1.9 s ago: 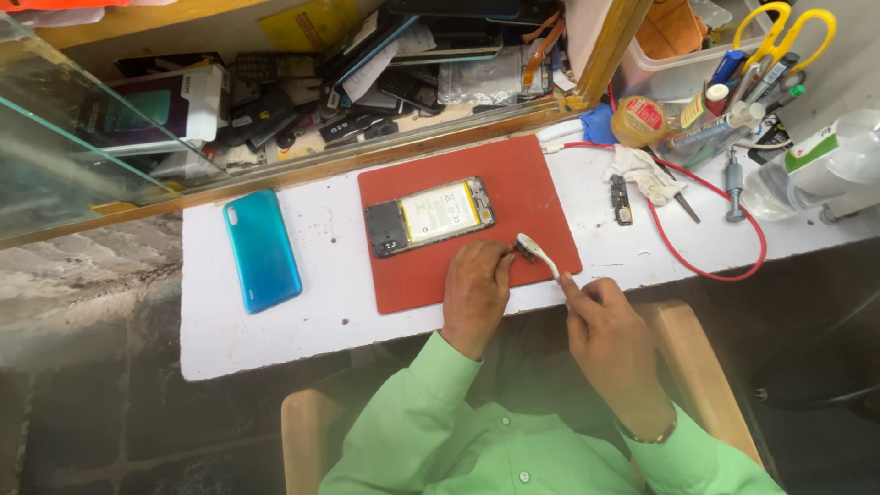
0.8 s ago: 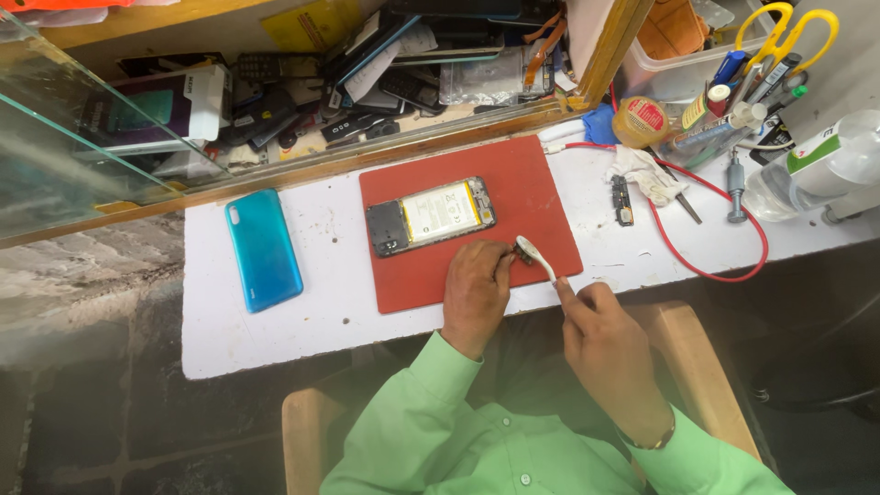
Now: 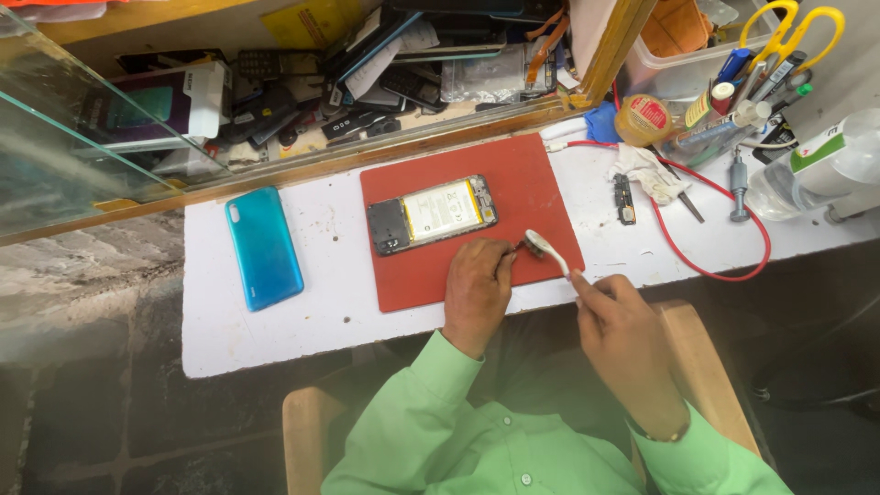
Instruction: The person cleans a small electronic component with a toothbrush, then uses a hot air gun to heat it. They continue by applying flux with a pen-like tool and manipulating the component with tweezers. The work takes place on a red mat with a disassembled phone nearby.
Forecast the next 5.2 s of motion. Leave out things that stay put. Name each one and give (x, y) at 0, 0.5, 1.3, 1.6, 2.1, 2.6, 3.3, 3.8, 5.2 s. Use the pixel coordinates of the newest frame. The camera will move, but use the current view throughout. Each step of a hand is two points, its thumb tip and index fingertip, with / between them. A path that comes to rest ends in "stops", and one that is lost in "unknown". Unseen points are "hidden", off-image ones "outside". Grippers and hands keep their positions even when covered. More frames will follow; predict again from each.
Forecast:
white and purple toothbrush: (567, 271) (574, 266) (557, 272) (558, 274) (561, 272) (550, 262) (541, 277) (552, 273) (519, 270)
small circuit board: (518, 246) (519, 243) (510, 249) (508, 249) (509, 247) (505, 249) (510, 242) (511, 239) (499, 241)
left hand: (510, 255)/(508, 249) (507, 249)/(506, 241) (502, 272)/(500, 248) (502, 277)/(500, 248) (504, 278)/(499, 249) (502, 279)/(495, 255) (495, 276)/(489, 253) (495, 286)/(496, 247) (497, 286)/(501, 252)
right hand: (580, 306)/(569, 274) (585, 298)/(576, 266) (576, 312)/(561, 277) (577, 317)/(563, 283) (577, 312)/(564, 280) (566, 298)/(556, 264) (562, 313)/(544, 283) (576, 297)/(560, 274) (532, 328)/(527, 278)

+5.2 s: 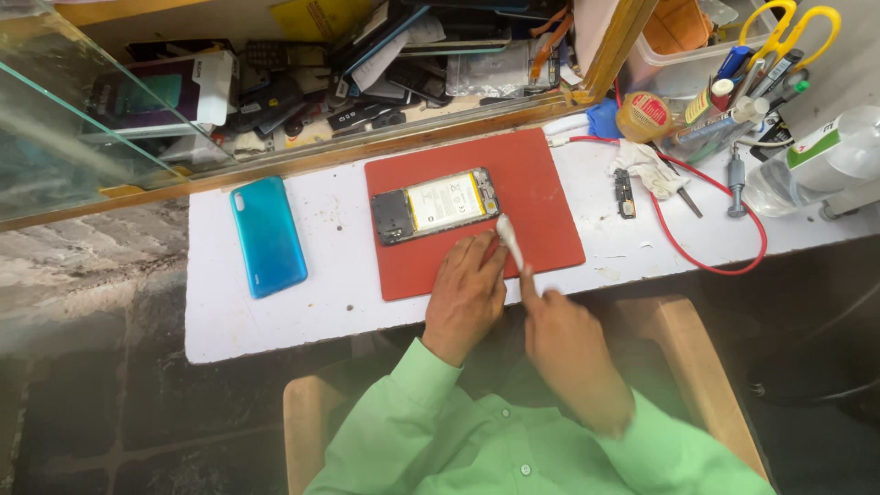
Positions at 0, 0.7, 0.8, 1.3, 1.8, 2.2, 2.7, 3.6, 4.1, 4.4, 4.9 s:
white and purple toothbrush: (520, 263) (523, 255) (525, 274) (523, 275) (523, 252) (536, 293) (611, 267) (603, 276) (587, 280) (547, 267) (544, 274)
small circuit board: (500, 234) (503, 232) (504, 228) (504, 227) (503, 234) (503, 230) (501, 224) (511, 225) stops
left hand: (498, 278)/(503, 244) (498, 267)/(503, 243) (498, 271)/(502, 243) (500, 270)/(502, 241) (498, 270)/(498, 245) (496, 271)/(491, 253) (503, 240)/(494, 245) (507, 220)/(488, 221) (501, 234)/(502, 229) (493, 261)/(509, 232) (493, 259)/(508, 231)
right hand: (531, 320)/(527, 271) (533, 308)/(529, 262) (536, 339)/(531, 281) (536, 332)/(527, 276) (528, 294)/(526, 249) (548, 332)/(539, 290) (610, 317)/(608, 278) (598, 323)/(595, 282) (580, 323)/(576, 282) (550, 313)/(541, 272) (553, 327)/(543, 279)

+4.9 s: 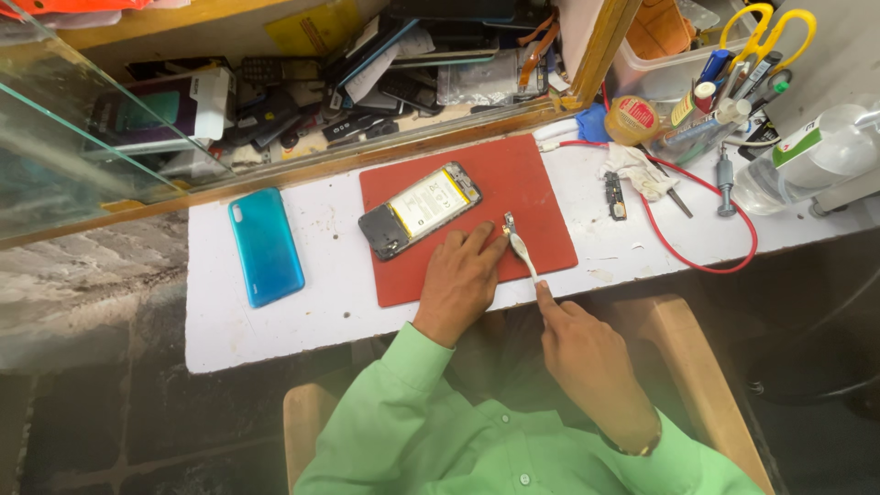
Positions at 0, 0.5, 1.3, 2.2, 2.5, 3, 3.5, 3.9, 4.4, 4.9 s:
white and purple toothbrush: (533, 276) (534, 280) (532, 263) (601, 202) stops
opened phone with exposed battery: (421, 210) (421, 210) (421, 210) (421, 210) (428, 207) (427, 208) (422, 249) (400, 302) (347, 230) (325, 239)
left hand: (488, 263)/(503, 236) (490, 262)/(502, 237) (490, 267)/(503, 239) (485, 251)/(474, 224) (456, 239)/(415, 193) (442, 241)/(398, 185) (413, 290)/(390, 215) (381, 339)/(364, 277) (322, 279)/(271, 256) (293, 291)/(241, 275)
right hand: (549, 329)/(539, 282) (551, 335)/(540, 286) (552, 308)/(539, 268) (573, 217)/(579, 195) (530, 240)/(534, 216) (509, 250)/(529, 202) (477, 288)/(469, 234) (428, 332)/(409, 279) (365, 261)/(379, 214) (351, 268)/(343, 238)

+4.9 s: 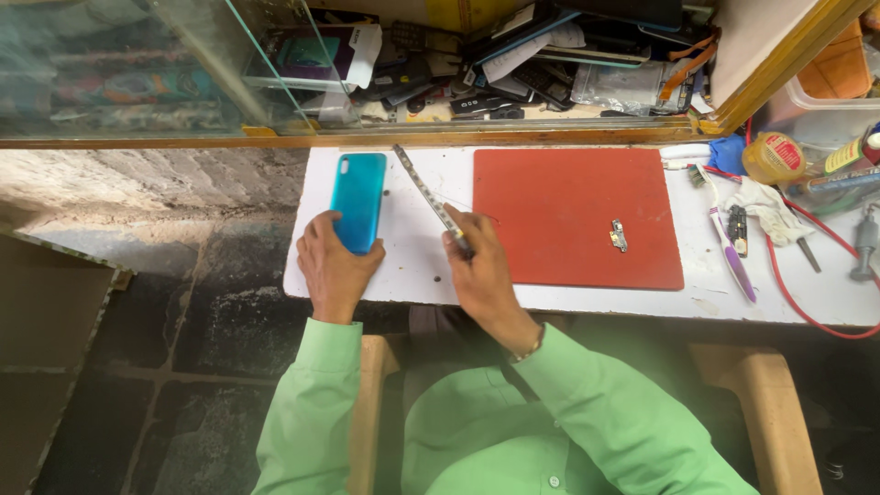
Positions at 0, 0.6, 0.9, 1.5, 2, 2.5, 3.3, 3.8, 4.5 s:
opened phone with exposed battery: (432, 201) (380, 203) stops
blue phone back cover: (357, 202) (332, 198) stops
thin antenna wire: hidden (437, 194) (437, 194) (437, 194) (437, 194) (428, 193) (424, 187) (413, 196) (417, 213)
left hand: (376, 245)/(335, 218) (351, 244)/(321, 220) (351, 242)/(320, 221) (335, 234)/(313, 221) (444, 231)/(437, 226) (438, 219)/(433, 224) (442, 216)/(439, 224) (392, 225)/(387, 230) (422, 231)/(421, 228)
right hand: (444, 235)/(443, 206) (383, 251)/(386, 192) (366, 258)/(394, 194) (453, 327)/(444, 299) (621, 250)/(628, 236) (601, 242)/(617, 231) (610, 239)/(619, 235) (610, 238)/(619, 234) (619, 236)/(624, 229)

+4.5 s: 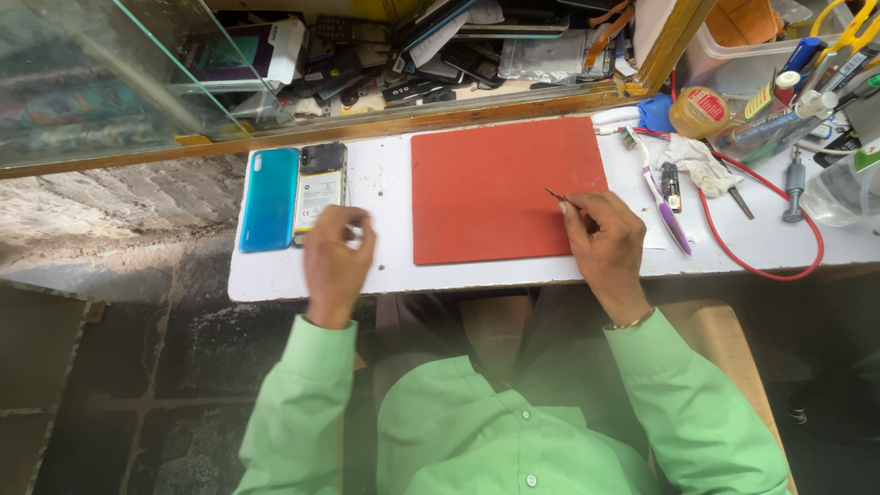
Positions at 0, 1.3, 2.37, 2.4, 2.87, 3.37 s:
small circuit board: (557, 197) (503, 212) (493, 207) stops
left hand: (370, 224)/(369, 221) (487, 216)/(489, 208) (475, 211)/(476, 205) stops
right hand: (563, 206)/(568, 199) (739, 213)/(766, 196) outside outside outside outside

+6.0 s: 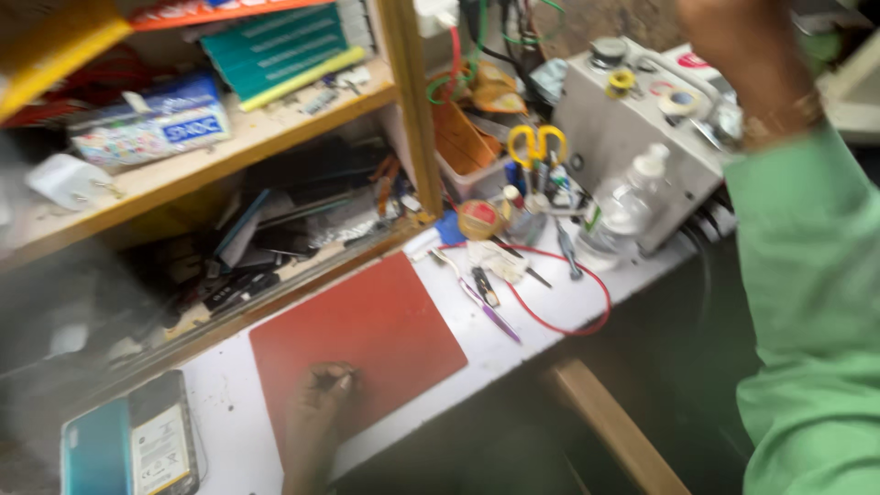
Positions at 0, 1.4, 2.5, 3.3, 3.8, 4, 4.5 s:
small circuit board: (346, 374) (355, 356) (351, 357) (366, 355) (375, 356) (376, 356) (381, 352)
black hot air gun: (762, 110) (762, 110) (762, 110) (692, 235) (623, 357) (586, 423) (455, 471)
left hand: (347, 379)/(346, 373) (346, 364)/(346, 356) (342, 363)/(342, 355) (353, 361)/(354, 351) (363, 363)/(365, 347) (367, 363)/(364, 345) (370, 365)/(365, 348)
right hand: outside (726, 217)/(744, 214) (685, 204)/(697, 195) (801, 150)/(754, 151) (720, 292)/(710, 271) (650, 419)/(641, 384) (495, 441)/(493, 403)

